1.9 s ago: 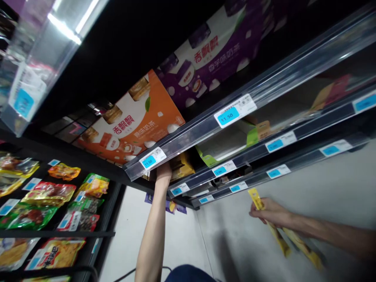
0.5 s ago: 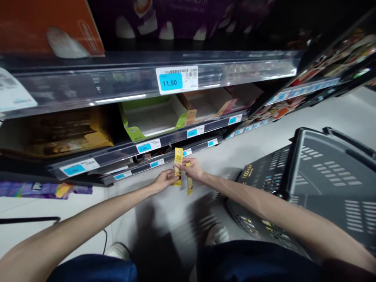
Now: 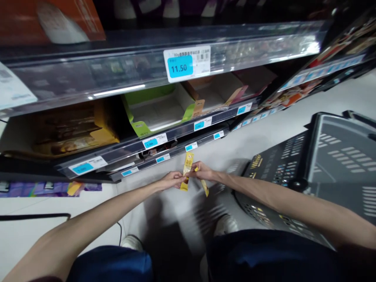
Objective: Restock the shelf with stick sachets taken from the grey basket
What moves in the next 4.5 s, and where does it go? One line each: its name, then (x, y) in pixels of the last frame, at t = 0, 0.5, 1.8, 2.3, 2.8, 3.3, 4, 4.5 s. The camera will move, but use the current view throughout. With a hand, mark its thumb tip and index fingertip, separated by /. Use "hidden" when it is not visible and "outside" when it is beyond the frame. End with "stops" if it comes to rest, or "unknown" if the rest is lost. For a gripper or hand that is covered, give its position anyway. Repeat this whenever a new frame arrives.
yellow stick sachet: (203, 183) (201, 185) (202, 184) (203, 184) (203, 186) (203, 184) (197, 190) (196, 188)
left hand: (187, 178)/(183, 179) (187, 180)/(181, 179) (187, 173)/(180, 175) (186, 174)/(180, 176) (188, 173)/(183, 169) (186, 172)/(182, 168) (184, 168)/(186, 164) (182, 170)/(183, 169)
right hand: (185, 175)/(189, 175) (185, 171)/(190, 174) (185, 172)/(187, 172) (184, 174)/(186, 173) (183, 174)/(187, 173) (183, 170)/(186, 172) (187, 168)/(187, 169) (189, 167)/(189, 167)

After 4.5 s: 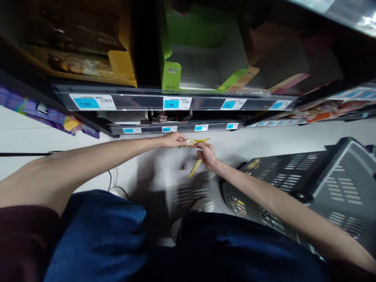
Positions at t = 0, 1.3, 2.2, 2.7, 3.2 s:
right hand: (195, 145)/(195, 145) (190, 147)/(190, 150) (190, 146)/(190, 148) (188, 148)/(189, 153) (188, 150)/(189, 151)

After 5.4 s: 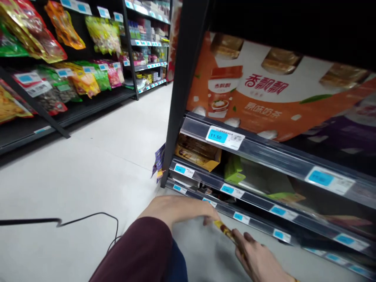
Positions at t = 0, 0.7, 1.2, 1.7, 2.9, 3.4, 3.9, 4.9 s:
yellow stick sachet: (224, 229) (190, 155) hidden hidden hidden hidden hidden hidden
yellow stick sachet: hidden (239, 166) (223, 166) (239, 241) (240, 233) (239, 235) (239, 234) (230, 231)
right hand: (238, 248)/(228, 235) (205, 155)/(200, 150) (199, 170)/(197, 170) (235, 205)/(241, 215) (247, 216)/(243, 220) (246, 218)/(246, 217) (245, 218)/(246, 218) (242, 222)/(242, 221)

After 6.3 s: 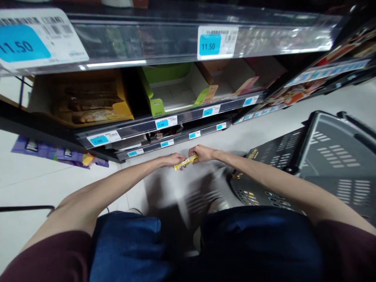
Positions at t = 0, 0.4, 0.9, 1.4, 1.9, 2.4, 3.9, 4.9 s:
yellow stick sachet: (186, 163) (186, 163) (184, 165) (184, 167) (189, 154) (131, 135) hidden hidden
left hand: (187, 162)/(188, 165) (187, 164)/(188, 165) (187, 172)/(186, 165) (186, 173)/(184, 169) (190, 165)/(187, 163) (190, 171)/(189, 168) (183, 175)/(183, 176) (182, 183)/(184, 183)
right hand: (194, 164)/(191, 159) (195, 164)/(192, 160) (190, 170)/(190, 163) (191, 170)/(188, 165) (191, 153)/(191, 155) (132, 145)/(147, 139) (246, 148)/(224, 144) unknown

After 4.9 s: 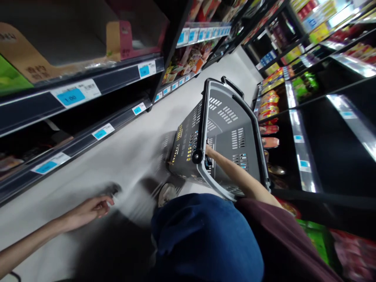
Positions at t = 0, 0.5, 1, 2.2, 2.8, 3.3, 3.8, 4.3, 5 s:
black and blue stick sachet: hidden (236, 126) (92, 201) (68, 163) (65, 162) (77, 166) stops
black and blue stick sachet: hidden (239, 115) (99, 167) (90, 149) (97, 154) (93, 155) (95, 154) (97, 154) (99, 155)
left hand: (104, 214)/(113, 207) (112, 208)/(117, 204) (90, 176)/(107, 188) (75, 170)/(81, 170) (73, 170)/(80, 172) (92, 184)/(78, 174) (90, 184)/(76, 179) (92, 183)/(76, 180) (84, 181)/(74, 179)

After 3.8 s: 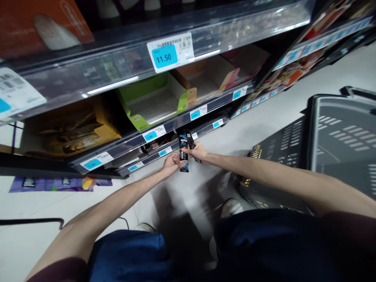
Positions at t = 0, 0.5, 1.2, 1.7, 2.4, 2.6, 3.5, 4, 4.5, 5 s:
black and blue stick sachet: (184, 152) (184, 152) (183, 152) (182, 150) (184, 150) (184, 153) (189, 145) (188, 144) stops
left hand: (187, 165)/(180, 160) (189, 164)/(180, 160) (182, 163)/(179, 160) (186, 158)/(183, 158) (184, 155)/(185, 156) (183, 157)/(183, 153) (182, 152)/(181, 151) (179, 149)/(181, 147) stops
right hand: (181, 150)/(188, 151) (182, 148)/(186, 150) (185, 150)/(188, 151) (183, 148)/(187, 142) (184, 145)/(191, 145) (181, 150)/(188, 148) (185, 148)/(190, 151) (179, 148)/(189, 149) (180, 149)/(189, 148) (188, 143)/(189, 147)

